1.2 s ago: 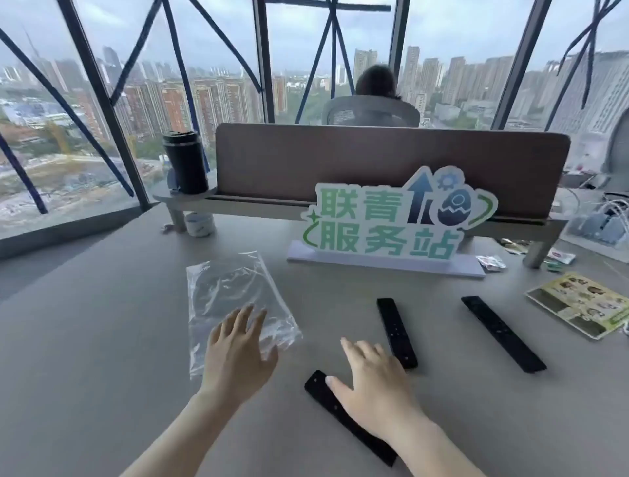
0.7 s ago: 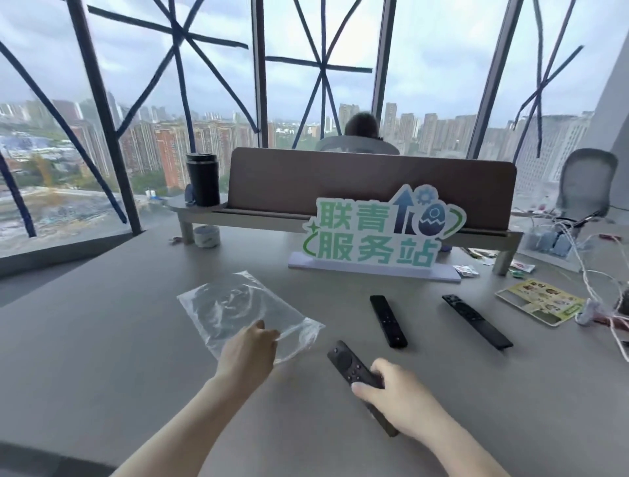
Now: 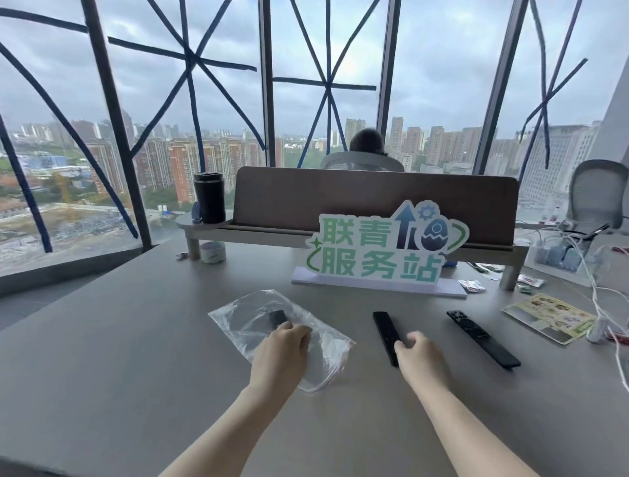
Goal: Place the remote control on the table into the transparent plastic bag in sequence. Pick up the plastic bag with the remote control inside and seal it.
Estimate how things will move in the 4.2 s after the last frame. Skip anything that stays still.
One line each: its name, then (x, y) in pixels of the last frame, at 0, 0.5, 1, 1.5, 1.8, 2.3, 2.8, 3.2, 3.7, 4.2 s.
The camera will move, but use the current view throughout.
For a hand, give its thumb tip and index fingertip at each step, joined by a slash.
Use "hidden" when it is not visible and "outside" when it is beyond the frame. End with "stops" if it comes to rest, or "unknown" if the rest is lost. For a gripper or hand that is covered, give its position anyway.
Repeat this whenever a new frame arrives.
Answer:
transparent plastic zip bag: (282, 336) (283, 334) (339, 343) (338, 346) (335, 345) (329, 351) (318, 359) (340, 350) (394, 351) (432, 354)
short black remote: (389, 337) (387, 340) (374, 362) (358, 357) (358, 357) (358, 357) hidden hidden hidden hidden
long black remote: (484, 338) (484, 338) (484, 338) (485, 342) (471, 345) (383, 371) (343, 365) hidden hidden hidden
left hand: (304, 333)/(307, 343) (312, 333)/(315, 343) (392, 328)/(396, 337) (379, 342)/(372, 358) (366, 348)/(356, 364) (362, 342)/(364, 350) (335, 402)/(349, 365) (295, 331)/(306, 319) (331, 287)/(334, 270) (361, 284)/(367, 291)
right hand: (401, 343)/(405, 343) (399, 344)/(403, 357) (408, 358)/(396, 371) (511, 350)/(527, 346) (484, 356)/(487, 368) (408, 380)/(410, 401) (382, 368)/(376, 357) (406, 331)/(387, 326) (445, 252)/(434, 252) (493, 244)/(490, 246)

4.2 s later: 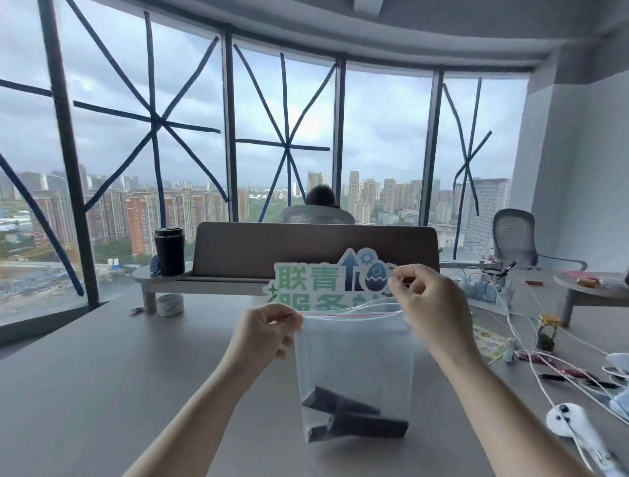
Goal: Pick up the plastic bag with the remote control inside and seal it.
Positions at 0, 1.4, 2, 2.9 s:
transparent plastic zip bag: (354, 372) (307, 367) (263, 371) (178, 329)
left hand: (299, 319)/(303, 324) (268, 282)/(270, 289) (215, 282)/(216, 289) (137, 320)/(141, 322)
right hand: (392, 280)/(390, 282) (354, 300)/(359, 307) (323, 292)/(334, 305) (209, 329)/(213, 336)

